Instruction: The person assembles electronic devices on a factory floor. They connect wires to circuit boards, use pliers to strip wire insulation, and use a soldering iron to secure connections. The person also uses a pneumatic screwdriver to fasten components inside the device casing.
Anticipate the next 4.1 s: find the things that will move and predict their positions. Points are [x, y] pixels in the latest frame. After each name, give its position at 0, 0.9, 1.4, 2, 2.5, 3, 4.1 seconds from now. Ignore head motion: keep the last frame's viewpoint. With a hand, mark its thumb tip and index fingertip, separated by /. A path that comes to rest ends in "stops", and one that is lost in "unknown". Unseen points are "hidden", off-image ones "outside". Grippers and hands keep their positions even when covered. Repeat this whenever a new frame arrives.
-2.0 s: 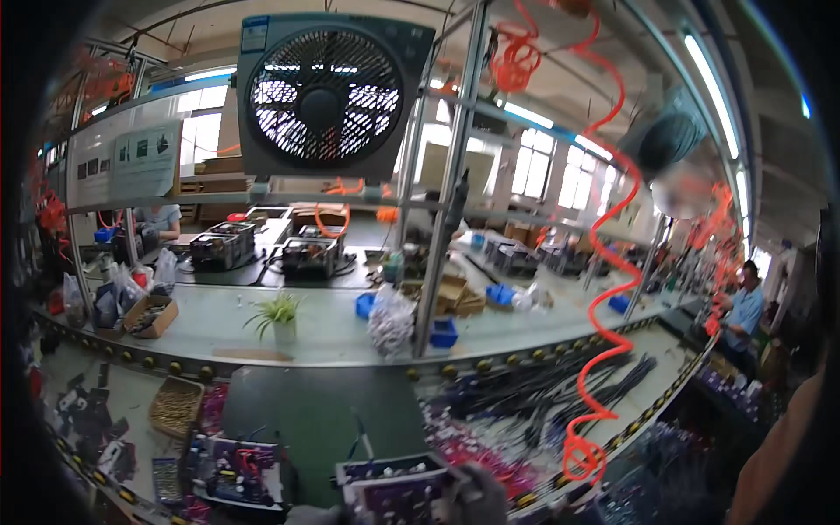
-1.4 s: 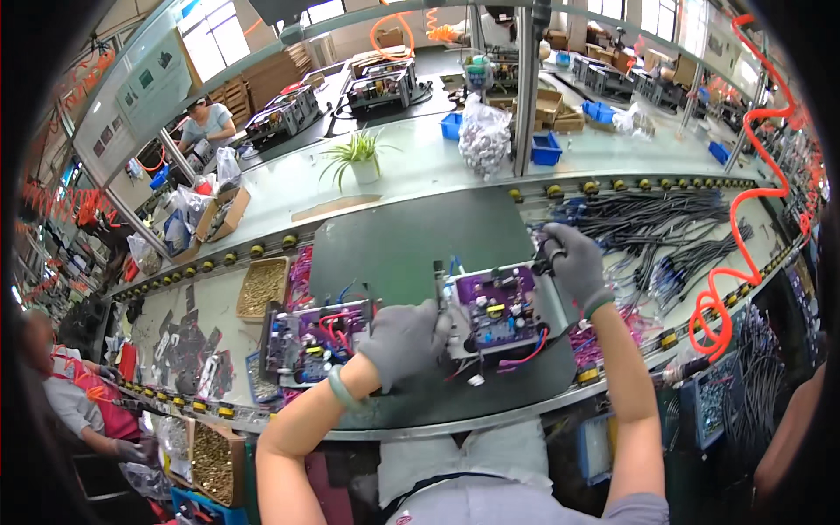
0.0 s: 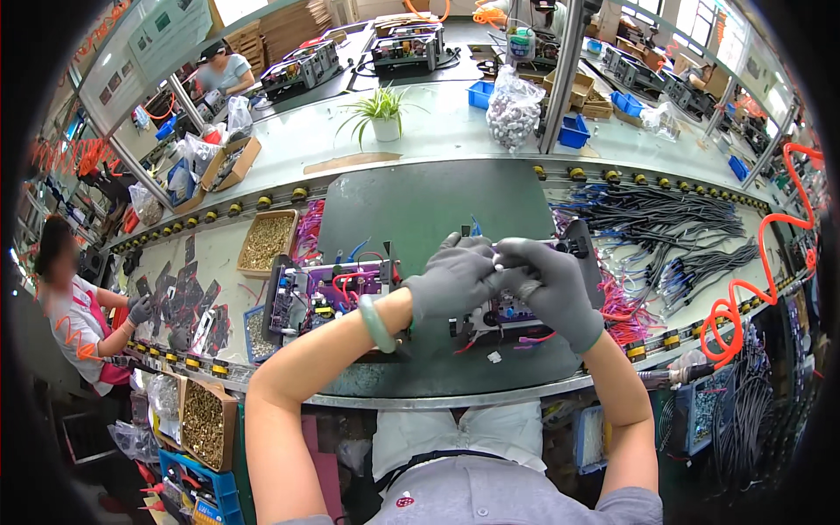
left hand: [501, 281]/[493, 277] [494, 247]/[486, 255] [494, 246]/[485, 255] [470, 241]/[465, 248] [492, 248]/[487, 252] [498, 248]/[489, 258] [478, 269]/[477, 248]
right hand: [509, 274]/[503, 248] [467, 325]/[471, 313] [503, 309]/[489, 290] [470, 305]/[469, 300] [485, 313]/[486, 304] [494, 322]/[499, 316] [475, 275]/[471, 266]

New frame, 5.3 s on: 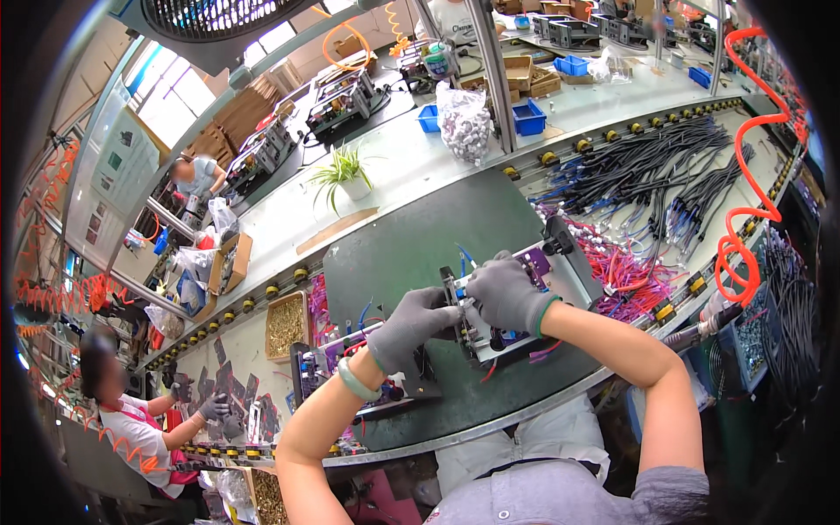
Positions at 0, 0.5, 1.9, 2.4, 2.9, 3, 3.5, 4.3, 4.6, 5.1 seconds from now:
left hand: [463, 307]/[464, 305] [477, 304]/[467, 286] [459, 319]/[446, 314] [458, 318]/[443, 301] [533, 361]/[538, 330] [543, 368]/[541, 344] [533, 298]/[525, 291] [538, 291]/[540, 279] [536, 282]/[532, 275] [562, 351]/[554, 324]
right hand: [476, 309]/[480, 303] [476, 311]/[483, 306] [473, 300]/[472, 304] [550, 342]/[542, 334] [553, 316]/[553, 315] [561, 328]/[561, 325] [531, 295]/[536, 287] [547, 304]/[545, 290] [550, 282]/[548, 273] [543, 279]/[554, 278]

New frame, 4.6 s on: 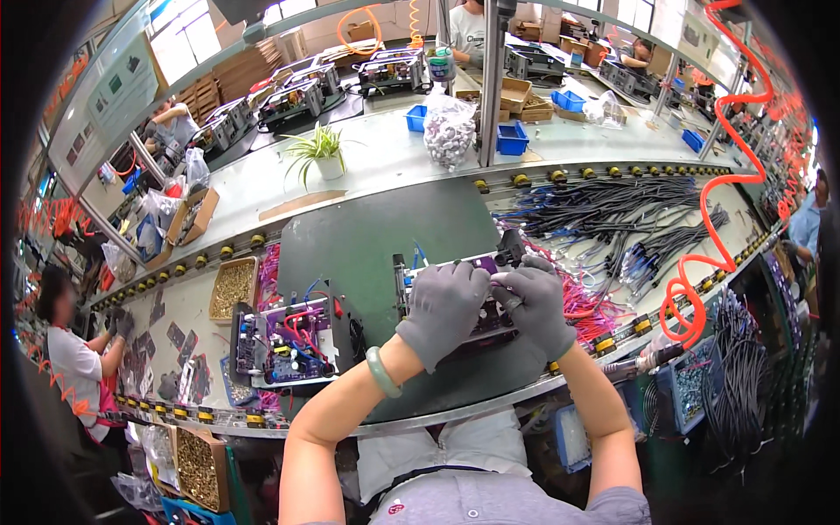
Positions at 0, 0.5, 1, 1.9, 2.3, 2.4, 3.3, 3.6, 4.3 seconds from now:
left hand: [483, 287]/[480, 280] [498, 359]/[494, 332] [499, 374]/[499, 351] [496, 330]/[488, 325] [496, 315]/[510, 333] [501, 330]/[512, 334] [474, 391]/[474, 364] [244, 404]/[227, 392] [263, 373]/[265, 368]
right hand: [496, 290]/[496, 282] [491, 286]/[502, 288] [494, 296]/[491, 296] [499, 331]/[499, 317] [505, 311]/[508, 306] [505, 286]/[511, 286] [494, 277]/[491, 274] [502, 274]/[510, 271] [497, 277]/[504, 275]

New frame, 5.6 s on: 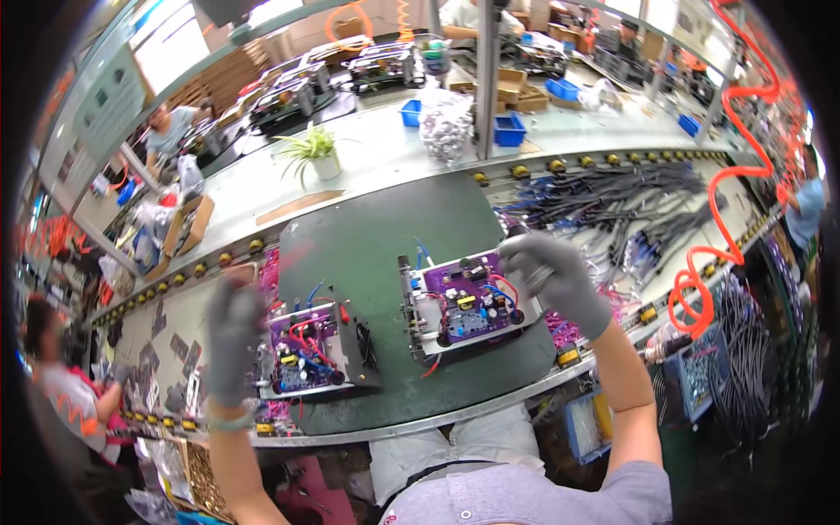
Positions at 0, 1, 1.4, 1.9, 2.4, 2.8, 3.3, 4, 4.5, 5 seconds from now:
short red wire with pink terminals: [273, 260] [502, 263] [505, 262] [493, 262] [491, 275] [491, 261] [499, 273] [478, 251] [488, 264] [484, 263]
left hand: [261, 292]/[265, 286] [478, 277]/[481, 274] [482, 282]/[484, 276] [481, 291]/[472, 286] [478, 290]/[465, 288] [481, 284]/[472, 282] [479, 292]/[471, 290] [483, 280]/[479, 277] stops
right hand: [518, 262]/[504, 251] [501, 285]/[504, 281] [502, 287]/[503, 285] [510, 282]/[507, 281] [514, 290]/[503, 285] [516, 287]/[514, 281] [518, 294]/[514, 289] [497, 264]/[497, 261] stops

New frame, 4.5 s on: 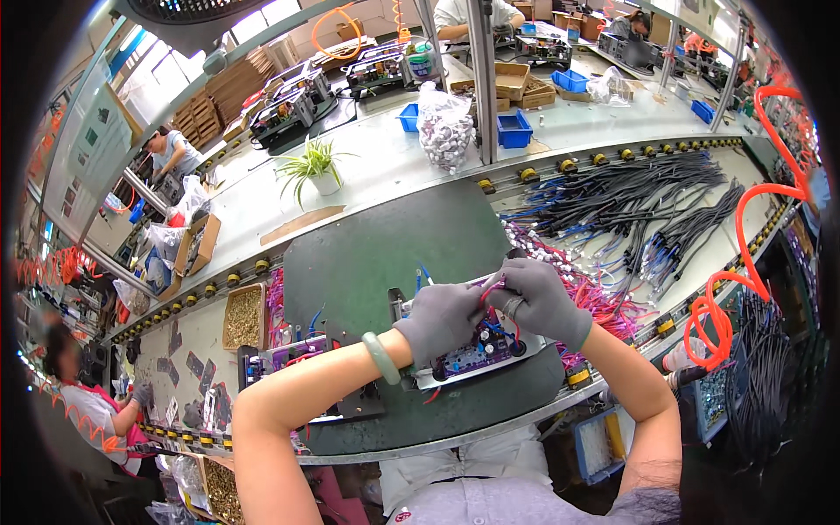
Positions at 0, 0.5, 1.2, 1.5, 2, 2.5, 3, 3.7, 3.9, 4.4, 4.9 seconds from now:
short red wire with pink terminals: [488, 289] [483, 289] [506, 279] [519, 274] [507, 275] [515, 277] [504, 274] [502, 284] [502, 284] [496, 282] [488, 287]
left hand: [482, 313]/[479, 305] [482, 311]/[480, 301] [528, 292]/[520, 286] [508, 282]/[504, 281] [504, 286]/[500, 286] [505, 284]/[497, 284] [503, 282]/[494, 275] [493, 281]/[486, 279] [495, 280]/[487, 279] [486, 273]/[479, 274] [474, 274]/[469, 277]
right hand: [493, 296]/[496, 291] [497, 294]/[497, 286] [527, 281]/[525, 274] [538, 275]/[536, 240] [535, 274]/[531, 268] [535, 275]/[530, 267] [527, 274]/[525, 270] [526, 273]/[522, 268] [526, 273]/[524, 270] [512, 271]/[516, 269] [507, 274]/[510, 264]

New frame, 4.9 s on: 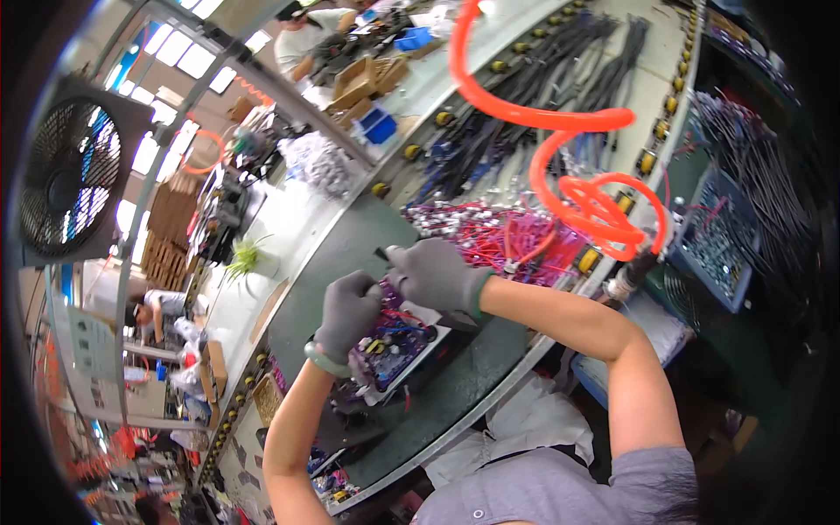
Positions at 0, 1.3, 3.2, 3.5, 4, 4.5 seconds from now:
small cable with white connectors: hidden hidden hidden hidden [499, 180] [339, 294]
left hand: [375, 286]/[377, 289] [299, 412]/[292, 401] [288, 478]/[286, 470] [276, 469]/[272, 460] [259, 424]/[257, 416] [319, 293]/[362, 305]
right hand: [395, 271]/[400, 258] [486, 296]/[477, 287] [526, 257]/[529, 252] [492, 205]/[498, 197] [496, 185]/[501, 176] [345, 291]/[299, 272]

